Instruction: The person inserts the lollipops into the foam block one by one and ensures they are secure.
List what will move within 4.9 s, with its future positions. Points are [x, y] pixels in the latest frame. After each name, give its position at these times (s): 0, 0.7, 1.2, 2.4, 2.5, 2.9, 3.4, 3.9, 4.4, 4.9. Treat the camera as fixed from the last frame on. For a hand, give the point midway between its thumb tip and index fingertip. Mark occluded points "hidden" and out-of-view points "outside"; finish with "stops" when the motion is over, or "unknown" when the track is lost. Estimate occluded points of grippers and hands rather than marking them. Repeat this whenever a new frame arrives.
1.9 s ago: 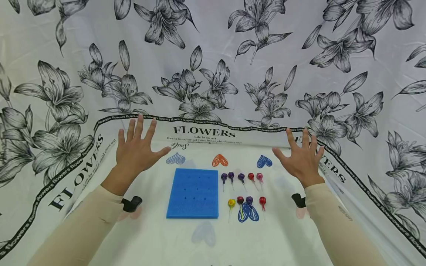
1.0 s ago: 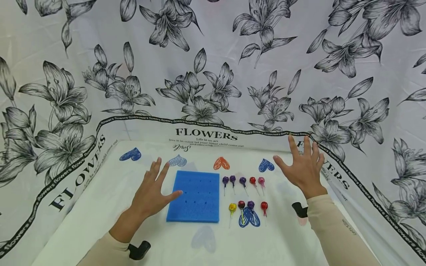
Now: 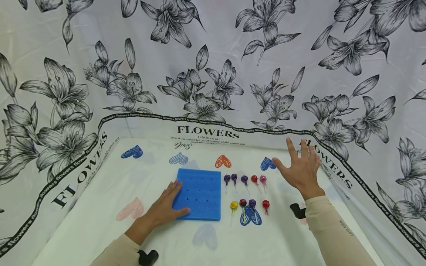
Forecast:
pink lollipop: [263, 180] [263, 180] [263, 180] [263, 180] [263, 180] [263, 180] [263, 180] [263, 180] [266, 173] [269, 168]

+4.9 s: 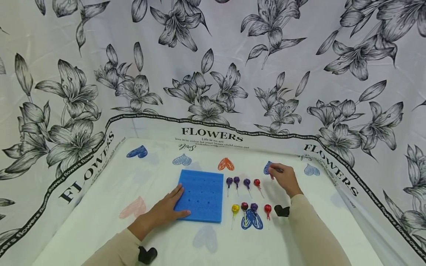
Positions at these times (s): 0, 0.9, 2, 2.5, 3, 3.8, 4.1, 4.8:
pink lollipop: [271, 171] [264, 154] [237, 141] [216, 143] [208, 150] [199, 161] [199, 165] [196, 171]
right hand: [266, 168] [260, 153] [233, 142] [213, 144] [204, 149] [194, 160] [193, 163] [190, 169]

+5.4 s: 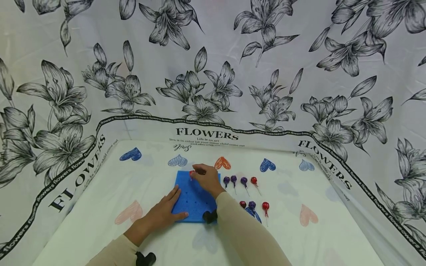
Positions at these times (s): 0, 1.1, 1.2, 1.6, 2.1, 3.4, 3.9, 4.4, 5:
right hand: [187, 170] [213, 145] [216, 144] [229, 142] [249, 137] [252, 160] [250, 171] [248, 177] [250, 172]

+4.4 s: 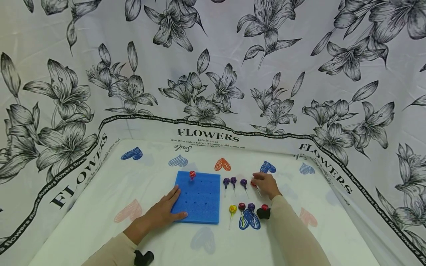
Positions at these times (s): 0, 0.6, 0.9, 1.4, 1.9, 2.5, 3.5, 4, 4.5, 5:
red lollipop: [254, 182] [255, 178] [255, 172] [254, 163] [249, 154] [241, 146] [218, 149] [214, 156] [207, 164] [203, 171]
right hand: [248, 179] [251, 174] [251, 169] [250, 161] [246, 153] [239, 146] [217, 148] [211, 155] [204, 163] [201, 169]

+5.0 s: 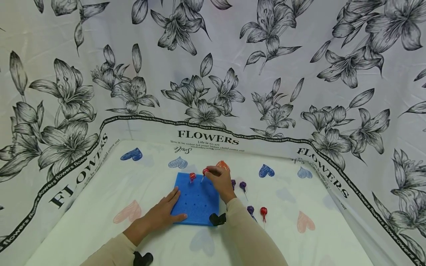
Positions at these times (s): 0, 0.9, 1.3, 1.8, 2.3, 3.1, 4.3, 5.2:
right hand: [201, 171] [198, 176] [199, 172] [205, 162] [217, 149] [241, 141] [243, 164] [238, 179]

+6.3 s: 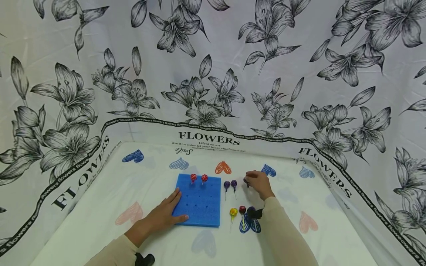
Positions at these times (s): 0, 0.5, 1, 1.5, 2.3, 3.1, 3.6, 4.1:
purple lollipop: [246, 180] [248, 169] [248, 157] [245, 151] [231, 152] [217, 169] [213, 174] [213, 174]
right hand: [241, 177] [245, 166] [246, 155] [245, 149] [231, 151] [215, 167] [211, 172] [210, 172]

